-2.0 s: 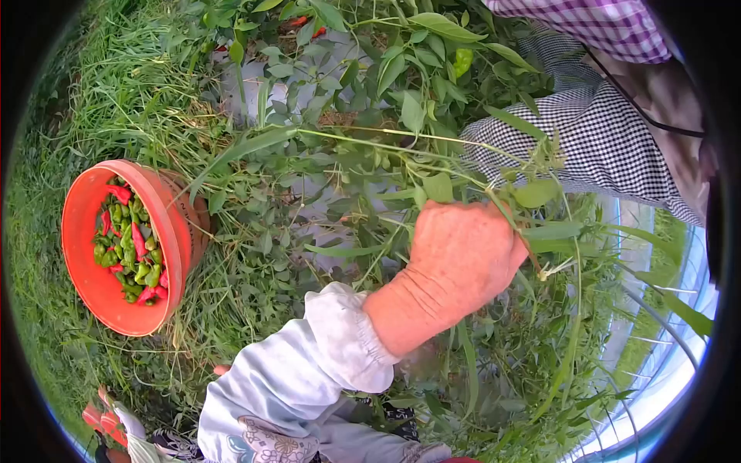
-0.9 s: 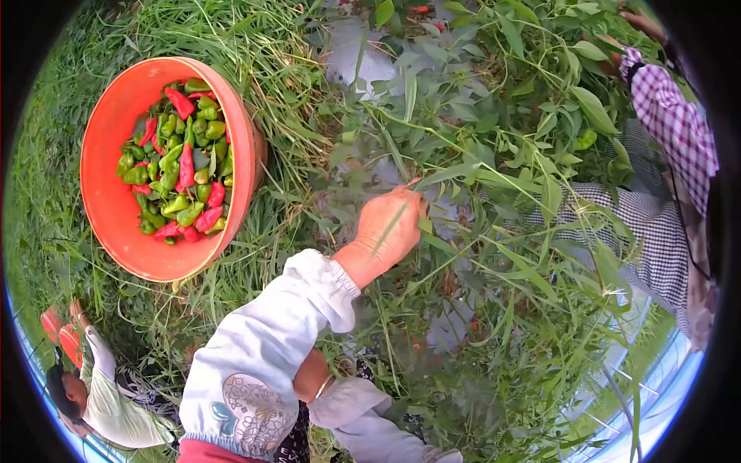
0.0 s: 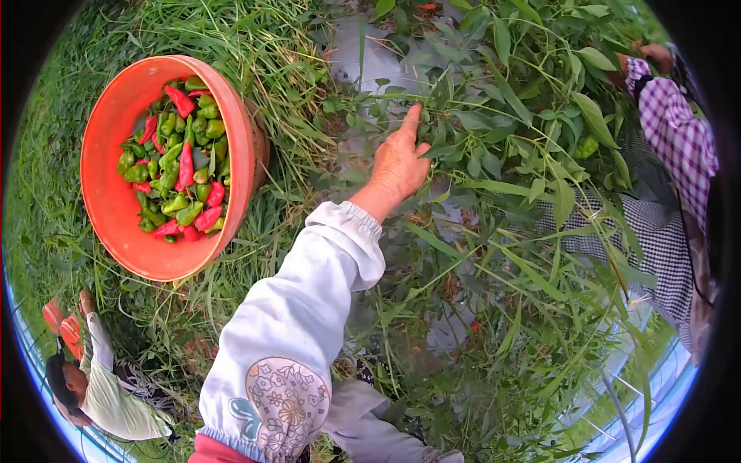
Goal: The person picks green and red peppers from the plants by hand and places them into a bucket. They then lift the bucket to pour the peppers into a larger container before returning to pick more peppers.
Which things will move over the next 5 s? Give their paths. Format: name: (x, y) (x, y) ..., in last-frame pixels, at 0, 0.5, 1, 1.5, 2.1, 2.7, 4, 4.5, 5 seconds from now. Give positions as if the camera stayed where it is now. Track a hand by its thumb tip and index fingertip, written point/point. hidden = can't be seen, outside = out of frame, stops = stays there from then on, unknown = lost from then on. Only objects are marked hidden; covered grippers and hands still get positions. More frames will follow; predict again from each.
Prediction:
small dark green pepper: hidden hidden (343, 156) (213, 207) hidden hidden hidden hidden hidden
left hand: (422, 149)/(412, 105) (334, 111)/(334, 107) (341, 138)/(341, 138) (230, 207)/(218, 174) (328, 84)/(335, 79) (325, 128)/(324, 123) (339, 140)/(335, 136) (332, 133)/(331, 132) (320, 138)/(325, 119)
right hand: (264, 362)/(265, 350) (262, 361)/(260, 349) (266, 359)/(264, 346) (259, 364)/(254, 340) (263, 352)/(259, 329) (261, 355)/(261, 335) (269, 348)/(268, 333) stops

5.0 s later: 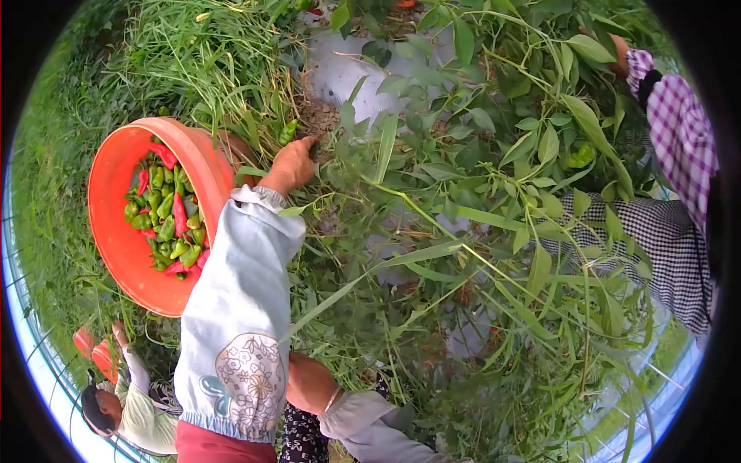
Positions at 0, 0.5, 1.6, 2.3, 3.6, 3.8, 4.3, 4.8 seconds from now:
left hand: (311, 163)/(314, 143) (293, 171)/(299, 148) (337, 188)/(319, 170) (311, 186)/(311, 157) (315, 280)/(315, 250) (324, 311)/(330, 270) (349, 321)/(359, 286) (359, 315)/(356, 292)
right hand: (275, 372)/(276, 362) (273, 375)/(267, 365) (269, 378)/(266, 368) (267, 377)/(267, 364) (290, 333)/(284, 323) (348, 305)/(333, 291) (380, 300)/(356, 277) (374, 299)/(356, 283)

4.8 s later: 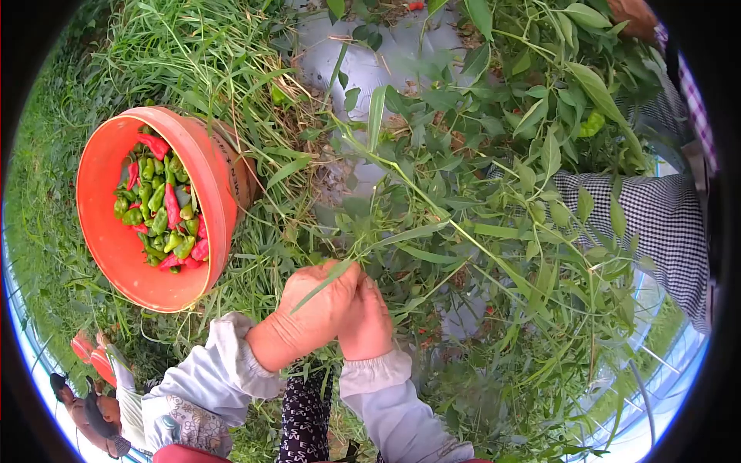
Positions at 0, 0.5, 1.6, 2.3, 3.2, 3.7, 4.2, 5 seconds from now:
tapered green pepper: (280, 95) (280, 95) (280, 95) hidden (316, 160) hidden hidden (379, 147)
left hand: (356, 298)/(353, 276) (376, 346)/(381, 324) (371, 169)/(366, 165) (286, 98)/(280, 89) (304, 160)/(320, 144) (418, 123)/(409, 107) (410, 130)/(409, 125) (382, 157)/(380, 136)
right hand: (370, 282)/(351, 267) (415, 276)/(399, 270) (432, 282)/(421, 284) (430, 282)/(418, 285) (427, 279)/(415, 283) (426, 280)/(416, 284) (422, 284)/(412, 286) (409, 291)/(398, 290)

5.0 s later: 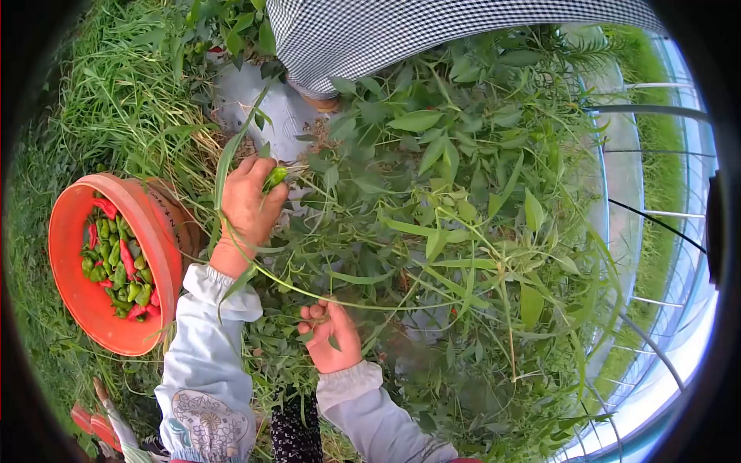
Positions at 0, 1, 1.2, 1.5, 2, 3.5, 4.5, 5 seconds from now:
orange plastic bucket of peppers: (122, 262) (122, 262) (120, 256) (138, 232) (155, 229) (124, 218) (182, 167) (193, 152)
tapered green pepper: (274, 177) (83, 303) hidden hidden hidden hidden hidden hidden
left hand: (280, 186)/(276, 167) (85, 313)/(71, 294) (74, 319)/(57, 303) (75, 306)/(59, 305) (78, 307)/(61, 293) (52, 289)/(36, 272) (123, 340)/(125, 335) (128, 320)/(135, 328)
right hand: (335, 302)/(324, 302) (250, 377)/(243, 354) (163, 386)/(154, 364) (132, 228)/(141, 193) (157, 193)/(166, 181) (106, 161)/(112, 145) (140, 130)/(150, 114) (145, 121)/(156, 108)

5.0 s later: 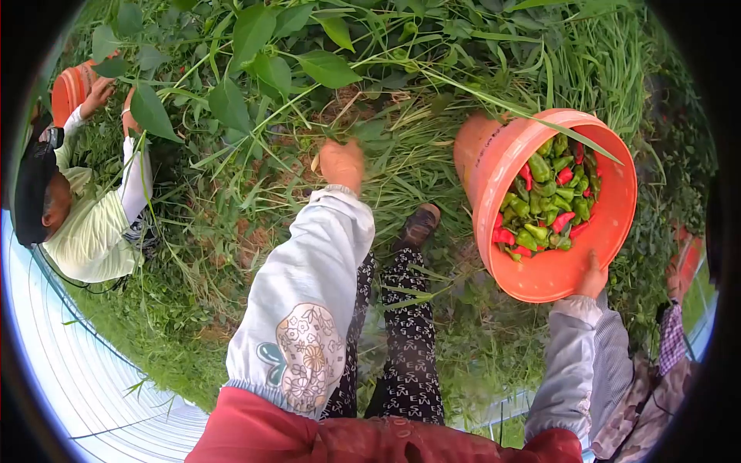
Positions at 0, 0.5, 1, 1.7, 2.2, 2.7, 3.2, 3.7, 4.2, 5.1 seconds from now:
long green pepper: hidden hidden hidden hidden (296, 246) (334, 275) (366, 276) (357, 240) (320, 229) (314, 229)
left hand: (354, 139)/(342, 146) (314, 217)/(321, 213) (309, 229)/(308, 213) (299, 187)/(292, 169) (296, 227)/(297, 208) (326, 260)/(336, 251) (366, 243)/(374, 241) (388, 145)/(381, 141) (282, 111)/(282, 110) (254, 109)/(260, 113)
right hand: (592, 251)/(595, 245) (524, 289)/(527, 270) (303, 195)/(303, 195) (298, 181)/(293, 187) (279, 197)/(285, 190) (351, 253)/(349, 233) (368, 257)/(349, 249) (355, 225)/(339, 209) (307, 231)/(298, 217) (302, 231)/(294, 220)

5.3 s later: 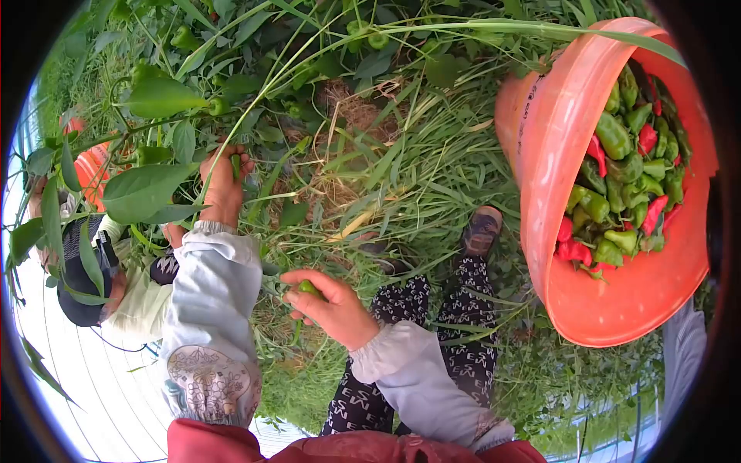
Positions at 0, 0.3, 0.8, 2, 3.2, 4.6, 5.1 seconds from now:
long green pepper: (309, 291) (308, 292) (320, 288) (349, 268) (328, 278) (330, 269) (332, 272)
plump green pepper: (235, 166) (233, 141) (257, 165) (321, 257) (303, 270) (309, 262) (308, 265)
left hand: (229, 141)/(233, 138) (226, 113)/(228, 119) (230, 160)/(237, 162) (316, 159)/(329, 165) (252, 138)/(253, 131) (302, 125)/(290, 106) (287, 142)/(281, 118)
right hand: (292, 297)/(285, 282) (292, 298)/(285, 284) (312, 275)/(305, 258) (346, 263)/(325, 230) (317, 279)/(304, 253) (320, 269)/(313, 249) (323, 268)/(312, 248)

